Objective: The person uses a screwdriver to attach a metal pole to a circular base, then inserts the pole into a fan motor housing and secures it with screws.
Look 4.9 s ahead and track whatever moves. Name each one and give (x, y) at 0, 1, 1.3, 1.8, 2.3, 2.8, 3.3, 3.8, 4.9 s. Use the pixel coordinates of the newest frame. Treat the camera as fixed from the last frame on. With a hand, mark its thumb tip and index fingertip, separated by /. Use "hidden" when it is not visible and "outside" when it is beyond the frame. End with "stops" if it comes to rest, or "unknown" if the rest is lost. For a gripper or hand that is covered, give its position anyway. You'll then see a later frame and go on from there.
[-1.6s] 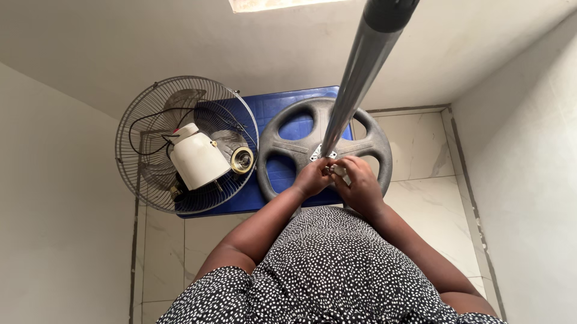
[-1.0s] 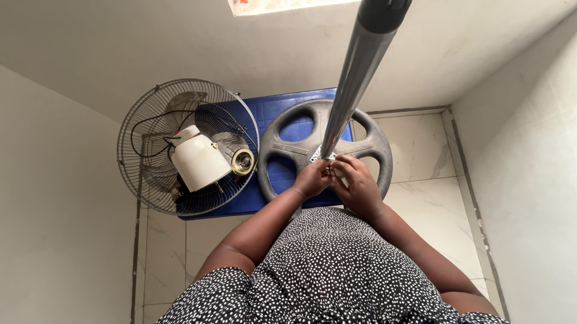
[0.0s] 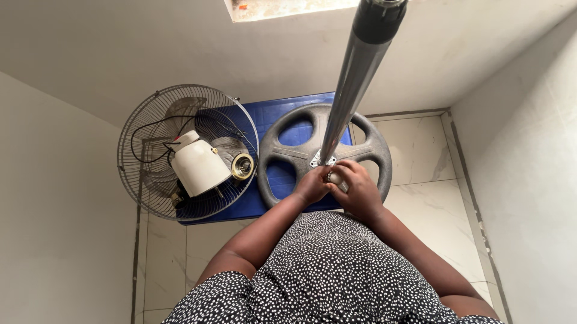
right hand: (330, 187)/(334, 168) (331, 186)/(338, 169) (335, 185)/(334, 167) (336, 184)/(335, 169) (334, 187)/(334, 171) (329, 189)/(335, 172) (339, 188)/(328, 178) (329, 188)/(334, 169) (331, 185)/(336, 168)

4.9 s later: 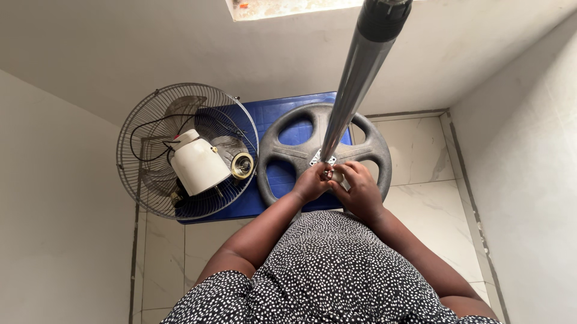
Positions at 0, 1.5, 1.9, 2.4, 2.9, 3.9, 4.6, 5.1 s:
screwdriver with red, white and black handle: (329, 175) (332, 175) (334, 175) (341, 178) stops
left hand: (336, 184)/(333, 171) (334, 186)/(334, 172) (334, 187)/(333, 173) (325, 182)/(324, 178) stops
right hand: (331, 184)/(337, 167) (332, 188)/(339, 169) (335, 187)/(342, 170) (341, 187)/(347, 172) (345, 192)/(345, 179) (336, 194)/(348, 174) (347, 194)/(337, 179) (333, 195)/(339, 177)

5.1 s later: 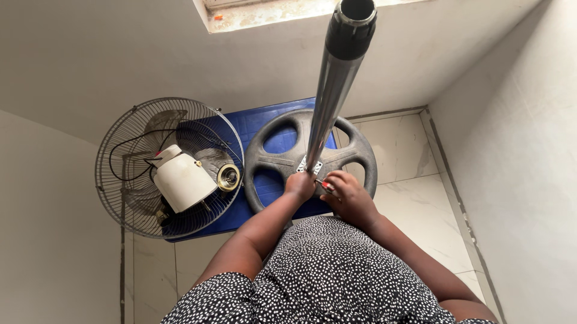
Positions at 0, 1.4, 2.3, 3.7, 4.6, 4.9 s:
right hand: (321, 199)/(325, 181) (327, 194)/(331, 179) (325, 198)/(331, 180) (330, 193)/(332, 181) (332, 192)/(332, 176) (326, 198)/(323, 183)

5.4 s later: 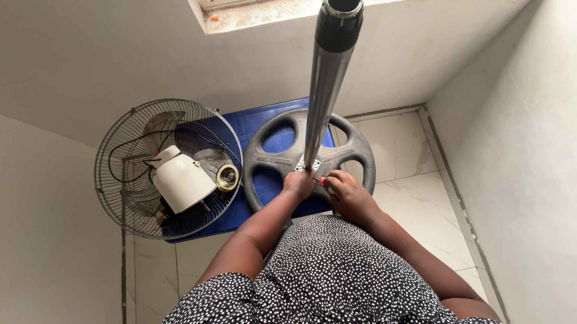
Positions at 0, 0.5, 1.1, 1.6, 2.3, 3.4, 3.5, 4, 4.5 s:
screwdriver with red, white and black handle: (323, 181) (325, 179) (322, 180) (327, 183) (323, 179) (325, 178) (326, 179) (347, 182) (350, 183)
right hand: (329, 195)/(324, 181) (329, 188)/(335, 168) (326, 193)/(319, 178) (326, 188)/(327, 168) (331, 191)/(322, 181) (337, 191)/(323, 180) (340, 192)/(326, 182) (360, 193)/(358, 182) (360, 194)/(357, 183)

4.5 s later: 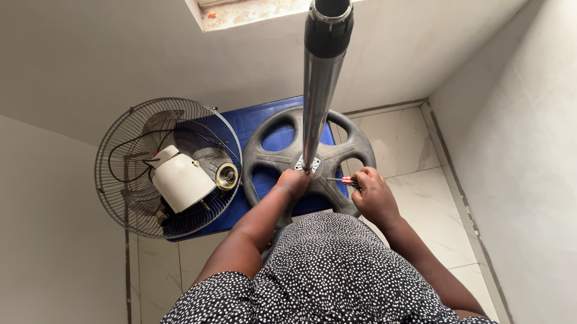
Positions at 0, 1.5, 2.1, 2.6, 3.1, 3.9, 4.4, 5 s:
grey metal pole with black collar: (319, 87) (319, 87) (319, 87) (319, 87) (319, 87) (319, 87) (275, 151) (273, 162)
screwdriver with red, white and black handle: (347, 180) (332, 182) (277, 207) (251, 212) (256, 214) (312, 203) (332, 199) (325, 199)
left hand: (308, 178)/(310, 176) (302, 183)/(302, 177) (234, 192)/(237, 190) (218, 200)/(219, 195) (221, 197)/(219, 192) (303, 210)/(306, 203) (294, 184)/(281, 177) (297, 175)/(293, 142)
right hand: (358, 191)/(354, 180) (337, 192)/(331, 185) (288, 211)/(286, 203) (263, 217)/(260, 209) (267, 219)/(264, 211) (321, 205)/(328, 192) (340, 205)/(349, 194) (333, 204)/(340, 193)

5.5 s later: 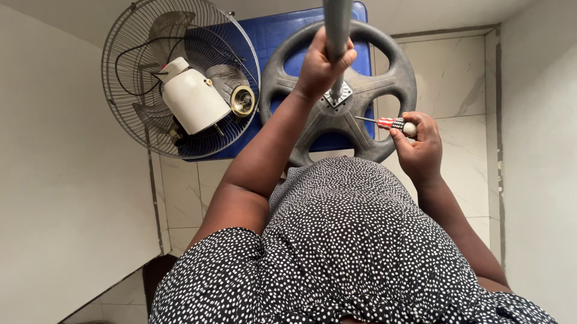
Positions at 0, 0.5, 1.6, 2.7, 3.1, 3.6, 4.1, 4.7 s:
grey metal pole with black collar: (337, 31) (307, 36) (249, 87) (253, 114) (243, 111) (243, 116) (221, 134) (211, 138)
screwdriver with red, white and black handle: (385, 122) (387, 122) (363, 110) (399, 108) (366, 112) (318, 103) (266, 99) (252, 95)
left hand: (355, 55)/(349, 44) (325, 57)/(326, 41) (302, 78)/(298, 66) (283, 113)/(275, 97) (285, 109)/(279, 94) (269, 108)/(261, 96) (244, 127)/(236, 114) (239, 129)/(232, 118)
right hand: (393, 129)/(406, 117) (396, 130)/(409, 116) (385, 122)/(382, 115) (388, 108)/(388, 112) (365, 122)/(364, 116) (321, 109)/(324, 99) (270, 107)/(266, 98) (259, 124)/(252, 108)

